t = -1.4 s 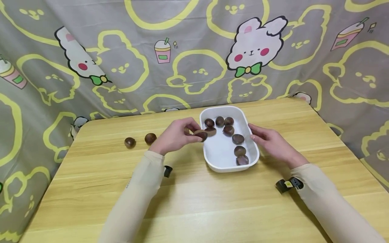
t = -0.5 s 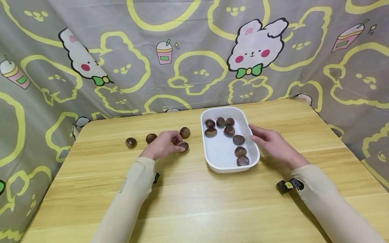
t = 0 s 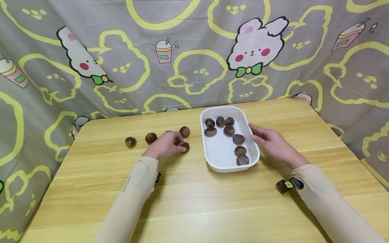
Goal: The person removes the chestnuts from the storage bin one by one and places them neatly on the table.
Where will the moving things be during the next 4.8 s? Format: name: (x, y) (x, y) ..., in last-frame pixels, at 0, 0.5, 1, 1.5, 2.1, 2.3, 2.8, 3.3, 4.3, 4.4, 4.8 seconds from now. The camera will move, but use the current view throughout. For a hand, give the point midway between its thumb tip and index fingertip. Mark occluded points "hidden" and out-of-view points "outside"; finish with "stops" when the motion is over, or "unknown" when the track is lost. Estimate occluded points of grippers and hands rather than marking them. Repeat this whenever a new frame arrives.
left hand: (184, 147) (185, 147) (184, 146) (182, 145) (193, 132) (206, 136) (240, 152) (249, 159) (245, 163) stops

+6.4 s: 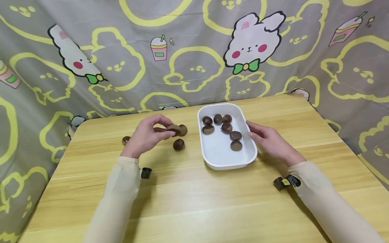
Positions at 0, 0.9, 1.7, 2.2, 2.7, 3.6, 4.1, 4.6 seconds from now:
dark brown chestnut: (174, 130) (163, 146) stops
left hand: (173, 130) (162, 144) (163, 145) (164, 146) (163, 145) (219, 132) (238, 140) (240, 141)

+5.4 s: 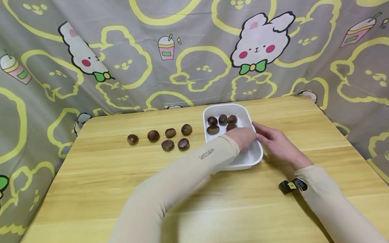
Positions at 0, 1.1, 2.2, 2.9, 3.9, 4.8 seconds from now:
brown chestnut: hidden hidden (208, 128) (171, 134) (146, 147) (151, 150)
left hand: (250, 143) (241, 145) (209, 130) (171, 135) (147, 149) (150, 150)

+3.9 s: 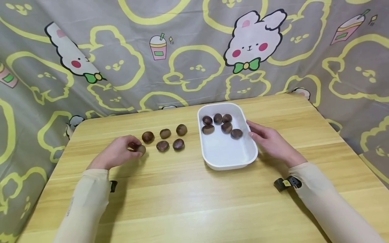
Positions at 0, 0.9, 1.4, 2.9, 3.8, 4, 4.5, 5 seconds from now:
left hand: (141, 151) (145, 151) (145, 152) (185, 120) (235, 121) (241, 125) (239, 129) (243, 130)

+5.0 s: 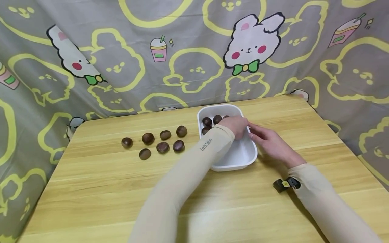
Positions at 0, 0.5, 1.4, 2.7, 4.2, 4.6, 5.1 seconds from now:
dark brown chestnut: hidden hidden (235, 129) (198, 130) (137, 146) (127, 153) (122, 158)
left hand: (242, 132) (239, 136) (236, 133) (200, 133) (137, 149) (128, 155) (124, 161)

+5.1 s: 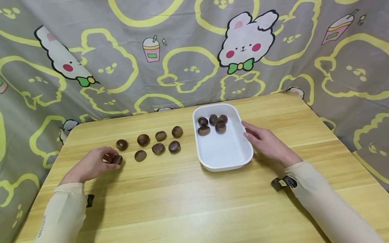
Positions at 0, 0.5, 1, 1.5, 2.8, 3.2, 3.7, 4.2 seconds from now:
left hand: (118, 163) (119, 164) (120, 164) (117, 158) (202, 124) (207, 128) (208, 129) (209, 132)

